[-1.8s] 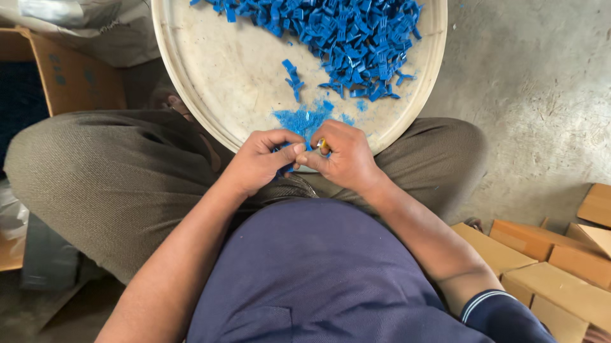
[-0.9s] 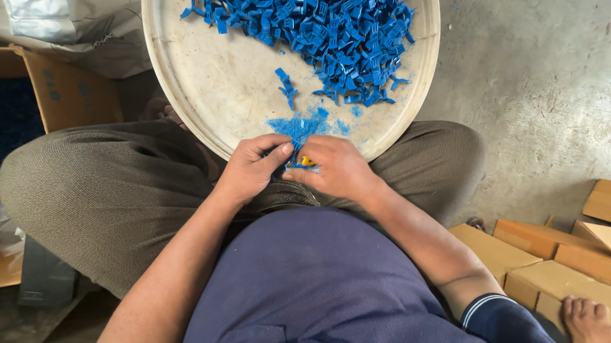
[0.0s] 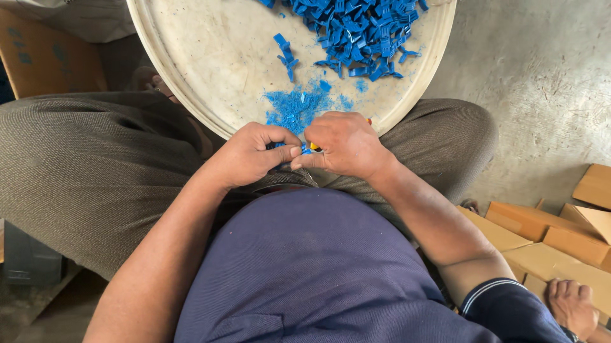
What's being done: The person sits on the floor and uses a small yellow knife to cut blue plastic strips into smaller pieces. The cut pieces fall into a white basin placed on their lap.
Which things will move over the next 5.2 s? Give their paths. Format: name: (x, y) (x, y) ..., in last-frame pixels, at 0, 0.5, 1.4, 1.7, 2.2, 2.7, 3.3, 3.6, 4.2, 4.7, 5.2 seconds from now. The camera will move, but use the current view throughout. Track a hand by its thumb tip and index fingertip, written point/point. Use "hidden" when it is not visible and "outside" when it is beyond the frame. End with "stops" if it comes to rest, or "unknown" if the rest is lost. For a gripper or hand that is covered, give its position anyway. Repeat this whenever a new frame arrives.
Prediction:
small yellow knife: (314, 146) (315, 141) (315, 144) (313, 140) (315, 143) (321, 132) (335, 118) (317, 120) (306, 131) (313, 127) (342, 118)
blue plastic clip: (306, 150) (309, 148) (309, 148) (308, 147) (308, 146) (302, 135) (298, 128) (294, 125) (296, 130) (293, 123) (297, 120)
bunch of blue plastic clips: (278, 147) (281, 156) (279, 157) (278, 156) (279, 156) (271, 140) (274, 158) (265, 130) stops
left hand: (297, 152)/(299, 159) (300, 152)/(303, 155) (301, 152)/(302, 157) (299, 151)/(300, 159) (300, 150)/(302, 156) (294, 138)/(297, 141) (286, 124)/(299, 122) (286, 123)/(289, 120) (289, 129)/(291, 123) (285, 121)/(286, 115) (288, 122)/(288, 114)
right hand: (293, 168)/(324, 145) (292, 166)/(321, 146) (291, 166)/(322, 148) (289, 163)/(320, 146) (291, 163)/(324, 146) (296, 148)/(308, 130) (309, 123)/(308, 117) (295, 149)/(306, 113) (282, 151)/(313, 135) (288, 148)/(309, 126) (292, 139)/(310, 117)

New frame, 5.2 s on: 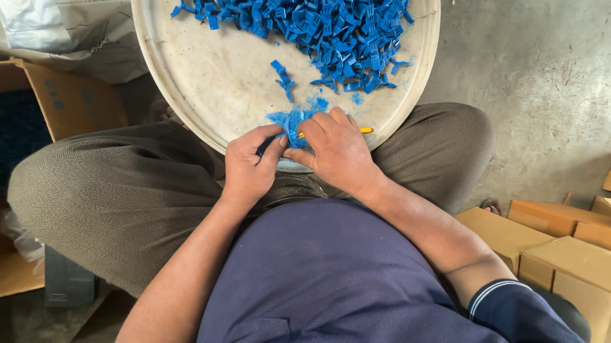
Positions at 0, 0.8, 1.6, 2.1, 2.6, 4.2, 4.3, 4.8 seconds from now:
small yellow knife: (332, 132) (333, 136) (313, 156) (308, 147) (311, 159) (343, 109) (355, 114) (332, 147)
blue plastic clip: (291, 137) (290, 138) (291, 147) (300, 153) (305, 163) hidden hidden hidden
bunch of blue plastic clips: (263, 150) (262, 150) (275, 166) (283, 177) (281, 181) hidden hidden hidden
blue plastic clip: (286, 87) (286, 87) (286, 87) (286, 87) (286, 87) (336, 106) (344, 113) (303, 149)
left hand: (283, 140)/(283, 133) (282, 139)/(282, 133) (288, 142)/(296, 139) (294, 156)/(303, 153) (297, 165)/(304, 169) outside outside (293, 159)/(302, 155)
right hand: (288, 156)/(302, 134) (287, 156)/(306, 146) (292, 160)/(294, 149) (289, 172)/(300, 147) (289, 180)/(318, 161) (322, 117)/(327, 109) (330, 122)/(336, 114) (307, 166)/(308, 146)

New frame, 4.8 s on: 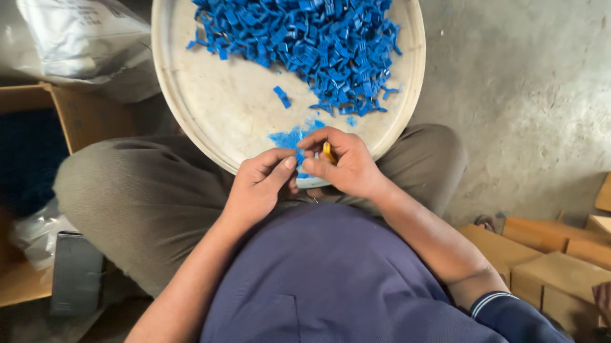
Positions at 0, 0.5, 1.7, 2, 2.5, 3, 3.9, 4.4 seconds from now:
small yellow knife: (327, 151) (305, 161) (304, 161) (305, 164) (316, 144) (308, 146) (305, 156) (306, 159)
blue plastic clip: (300, 155) (297, 165) (295, 166) (294, 164) (288, 148) (288, 149) (294, 159) (296, 161)
left hand: (292, 160)/(300, 158) (290, 164)/(299, 168) (287, 163)/(296, 173) (287, 162)/(295, 169) (283, 155)/(287, 147) (276, 144)/(285, 146) (286, 154)/(294, 158) (288, 155)/(297, 161)
right hand: (305, 167)/(306, 150) (284, 178)/(309, 162) (280, 177)/(308, 164) (281, 178)/(310, 166) (296, 149)/(301, 151) (288, 166)/(296, 140) (282, 171)/(307, 158) (282, 171)/(311, 162)

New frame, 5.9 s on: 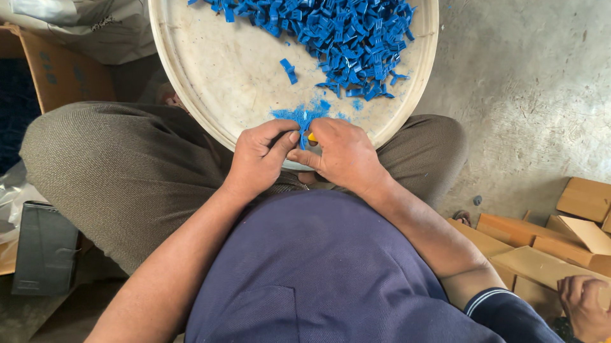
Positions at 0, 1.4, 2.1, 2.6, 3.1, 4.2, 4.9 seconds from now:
small yellow knife: (312, 137) (345, 132) (349, 131) (328, 112) (272, 97) (325, 113) (329, 125)
blue plastic clip: (303, 136) (301, 132) (299, 131) (265, 133) hidden hidden hidden
blue plastic clip: (288, 71) (288, 71) (288, 71) (288, 71) (250, 101) (291, 123) (315, 133)
left hand: (295, 136)/(298, 131) (294, 134)/(293, 127) (292, 133)/(293, 128) (255, 128)/(252, 106) unknown
right hand: (289, 157)/(317, 139) (296, 154)/(313, 132) (295, 154)/(317, 145) (310, 108)/(309, 87) (266, 111)/(266, 98) (302, 138)/(314, 109) (305, 141)/(334, 133)

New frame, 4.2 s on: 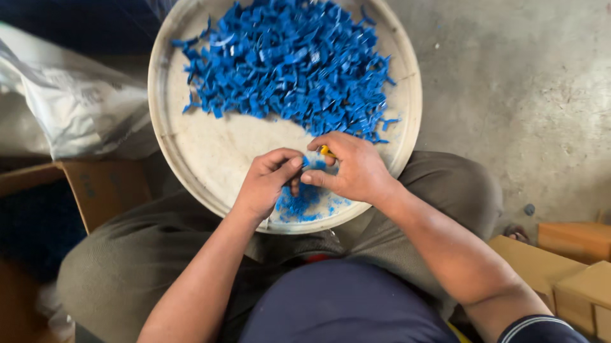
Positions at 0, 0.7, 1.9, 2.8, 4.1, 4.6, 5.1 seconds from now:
small yellow knife: (326, 151) (334, 159) (337, 153) (336, 156) (340, 160) (341, 144) (331, 159)
blue plastic clip: (305, 162) (328, 166) (322, 158) (327, 164) (327, 160) (317, 149) (324, 155)
left hand: (299, 158)/(305, 160) (319, 164)/(327, 166) (317, 159)/(323, 158) (319, 162)/(324, 165) (319, 157)/(326, 157) (311, 152)/(316, 146) (317, 157)/(320, 152)
right hand: (308, 177)/(316, 149) (314, 178)/(340, 164) (317, 161)/(335, 161) (316, 178)/(339, 157) (318, 166)/(342, 162) (322, 165)/(330, 144) (312, 175)/(337, 160)

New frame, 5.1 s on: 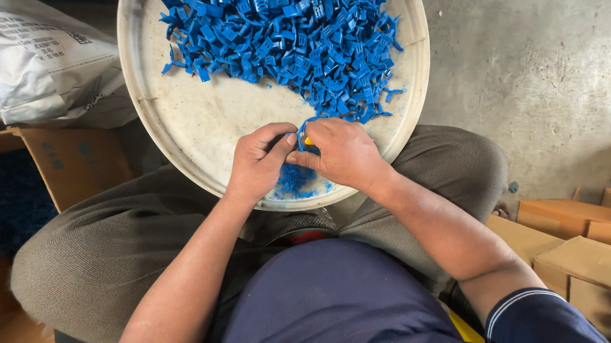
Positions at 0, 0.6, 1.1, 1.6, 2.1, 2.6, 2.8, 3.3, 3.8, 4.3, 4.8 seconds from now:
small yellow knife: (309, 141) (345, 129) (344, 130) (348, 131) (348, 131) (350, 130) (351, 127) (308, 151) (343, 134) (326, 129) (317, 130)
blue plastic clip: (301, 136) (298, 130) (298, 130) (298, 130) (299, 130) (297, 129) (297, 129) (268, 143) (250, 127) (278, 146) hidden
left hand: (293, 139)/(297, 133) (292, 136)/(292, 130) (293, 137)/(293, 130) (292, 137)/(294, 130) (293, 138)/(293, 131) (292, 137)/(293, 129) (292, 136)/(295, 129) (263, 124)/(261, 110) (271, 127)/(260, 110) (273, 125)/(278, 116) (290, 137)/(296, 138)
right hand: (289, 160)/(316, 143) (294, 156)/(312, 130) (296, 156)/(315, 137) (295, 155)/(319, 139) (297, 156)/(318, 139) (295, 155)/(321, 143) (294, 155)/(320, 136) (295, 157)/(296, 151) (317, 134)/(307, 119) (307, 133)/(313, 126) (294, 151)/(303, 131)

